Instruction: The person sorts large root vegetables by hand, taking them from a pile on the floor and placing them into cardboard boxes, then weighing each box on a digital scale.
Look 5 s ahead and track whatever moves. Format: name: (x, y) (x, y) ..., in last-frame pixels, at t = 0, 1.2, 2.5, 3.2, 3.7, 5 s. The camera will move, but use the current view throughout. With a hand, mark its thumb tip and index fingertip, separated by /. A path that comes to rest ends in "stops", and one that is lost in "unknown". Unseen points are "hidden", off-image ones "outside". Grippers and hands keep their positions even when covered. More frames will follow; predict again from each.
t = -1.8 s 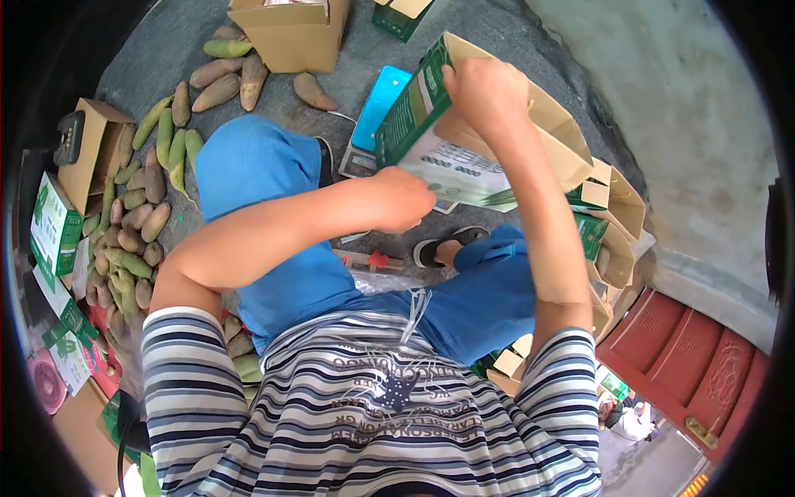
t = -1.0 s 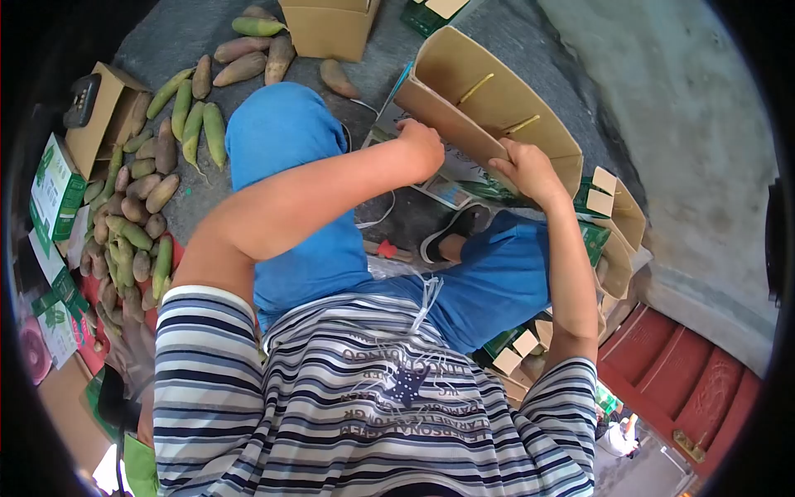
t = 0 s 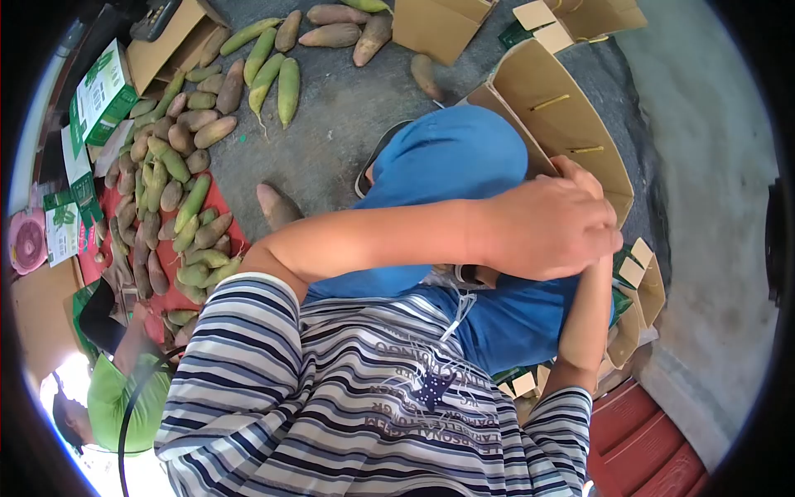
green printed cardboard box with yellow handles: (553, 124) (504, 125) (554, 136) (537, 131) (519, 122) (537, 129)
large pinkish-purple radish: (278, 206) (274, 188) (580, 157) hidden hidden hidden
thick green-brown radish: hidden hidden (225, 158) (225, 158) (226, 160) (366, 152)
left hand: (585, 263)/(613, 245) (287, 184)/(262, 175) (547, 169)/(566, 139) (289, 114)/(276, 100) (238, 177)/(218, 184) (355, 173)/(345, 150)
right hand: (557, 177)/(556, 164) (474, 188)/(472, 166) (554, 191)/(551, 180) stops

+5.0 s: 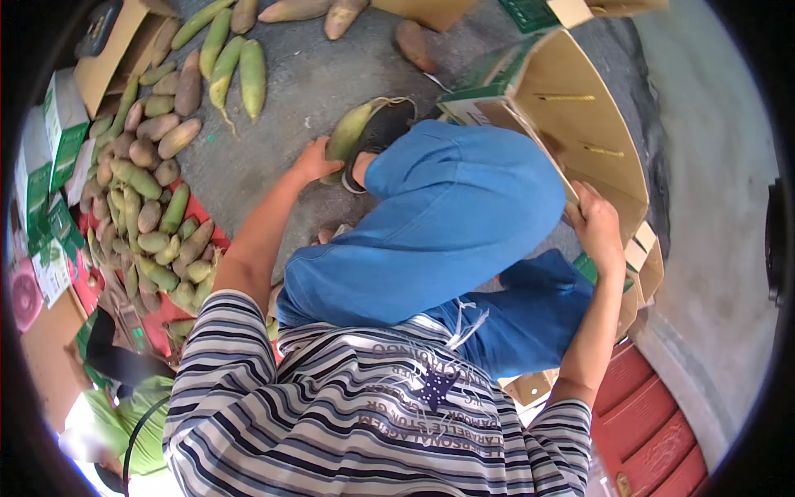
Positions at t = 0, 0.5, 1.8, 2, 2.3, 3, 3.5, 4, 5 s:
green printed cardboard box with yellow handles: (559, 130) (580, 143) (556, 125) (552, 116) (551, 113) (583, 139) (582, 148) (576, 131) (579, 136)
thick green-brown radish: (349, 134) (366, 59) (544, 138) stops
smooth green radish: (252, 77) (252, 77) (252, 77) (252, 75) (259, 65) (478, 47) (561, 136) (594, 187) (594, 187)
slim brownish-purple radish: (416, 47) (416, 47) (416, 47) (416, 47) (416, 47) (416, 47) (416, 47) (410, 41) (366, 73)
left hand: (339, 164)/(326, 138) (394, 104)/(386, 72) (260, 111)/(235, 109) (260, 108)/(236, 108) (278, 82)/(268, 91) (457, 112)/(447, 53) (394, 127)/(383, 105) (417, 72)/(421, 61) (383, 83)/(383, 71)

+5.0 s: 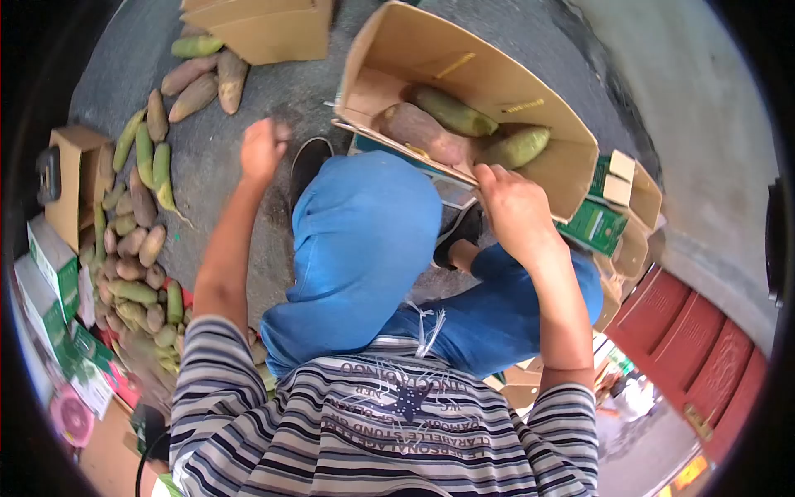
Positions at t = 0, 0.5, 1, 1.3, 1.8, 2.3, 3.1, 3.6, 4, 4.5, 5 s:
green printed cardboard box with yellow handles: (462, 109) (482, 120) (495, 135) (514, 157) (503, 163) (481, 150) (468, 126) (479, 129) (487, 132) (487, 141) (488, 148)
slim brownish-purple radish: (278, 127) (285, 39) (443, 102) stops
long green radish with a root tail: hidden hidden (277, 353) (277, 353) (277, 353) (238, 237) (229, 254) (164, 90) (426, 114) stops
left hand: (281, 139)/(275, 129) (359, 104)/(289, 40) (477, 214)/(463, 177) (474, 213)/(456, 182) (335, 136)/(338, 117) (243, 201)/(231, 193) (248, 242)/(238, 231) (134, 223)/(49, 186) (396, 101)/(394, 57) (273, 282)/(264, 268) (282, 288)/(270, 278)
right hand: (487, 192)/(485, 180) (491, 193)/(487, 181) (483, 189)/(486, 177) (527, 174)/(541, 168) (542, 166)/(552, 165) (497, 192)/(515, 177) (490, 188)/(496, 171) (488, 187)/(496, 174) (504, 187)/(498, 175) (508, 180)/(522, 169) (505, 180)/(521, 174)

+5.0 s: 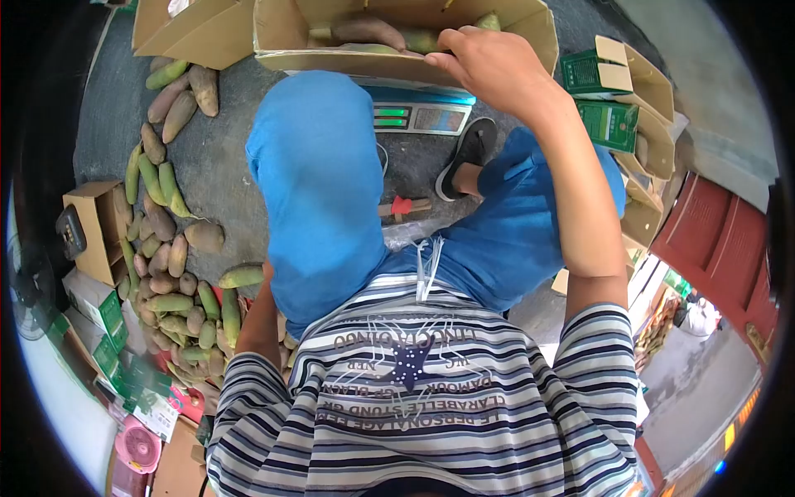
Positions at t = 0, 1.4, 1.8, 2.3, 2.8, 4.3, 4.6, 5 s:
green printed cardboard box with yellow handles: (404, 35) (434, 45) (432, 59) (432, 33) (424, 23) (414, 11) (398, 12) (425, 15)
empty green cardboard box with open flaps: hidden hidden (681, 283) (681, 283) (581, 150) outside outside outside
left hand: (301, 260)/(289, 254) (492, 2)/outside (437, 26)/(419, 0) (419, 57)/(415, 27) (412, 82)/(412, 52) (445, 88)/(441, 84) (445, 88)/(442, 85) (438, 85)/(439, 79)
right hand: (433, 56)/(456, 50) (454, 76)/(457, 65) (449, 77)/(466, 65) (605, 70)/(622, 53) (552, 208)/(559, 207) outside outside outside

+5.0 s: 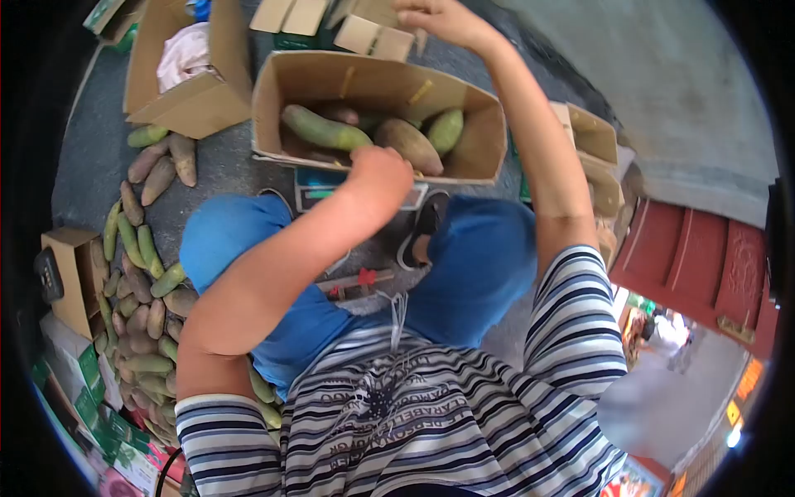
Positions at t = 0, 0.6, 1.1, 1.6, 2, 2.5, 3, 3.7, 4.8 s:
green printed cardboard box with yellow handles: (379, 118) (386, 132) (386, 133) (389, 127) stops
empty green cardboard box with open flaps: (542, 323) (542, 323) (515, 261) (515, 257) (526, 149) (514, 109) (480, 44) (459, 56) (459, 56)
left hand: (388, 181)/(390, 174) (381, 167)/(382, 162) (376, 170)/(379, 160) (377, 169)/(379, 167) (378, 173)/(377, 166) (373, 177)/(381, 171) (381, 183)/(384, 174) (380, 176)/(385, 164) (373, 172)/(378, 158)
right hand: (399, 19)/(396, 14) (562, 228)/(562, 219) (493, 290)/(512, 279) (503, 272)/(509, 275) (509, 150)/(517, 151) (500, 147)/(506, 150) (462, 33)/(466, 33) (494, 106)/(485, 91) (510, 211)/(514, 204)

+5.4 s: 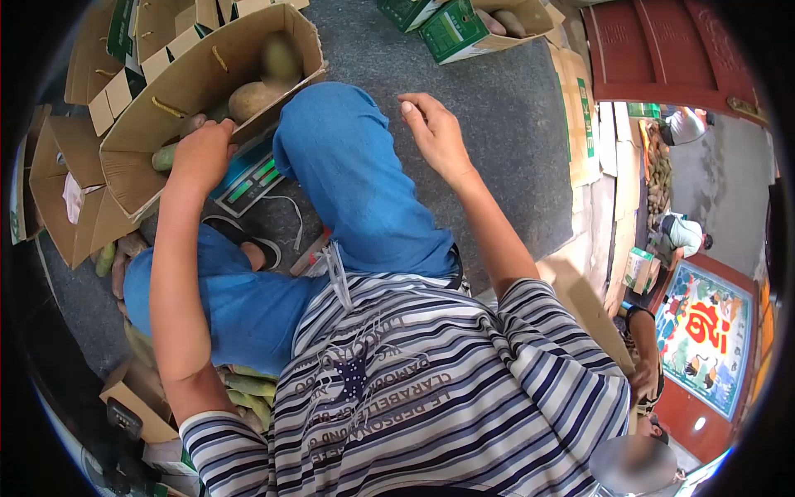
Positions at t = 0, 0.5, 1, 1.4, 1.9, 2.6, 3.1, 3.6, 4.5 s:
empty green cardboard box with open flaps: (590, 313) (590, 313) (471, 198) (451, 96) (367, 9) outside outside outside outside
right hand: (408, 107)/(403, 102) (461, 122)/(473, 106) (446, 229)/(453, 214) (431, 120)/(442, 123) (336, 11)/(341, 14) (309, 5)/(336, 3) outside outside outside

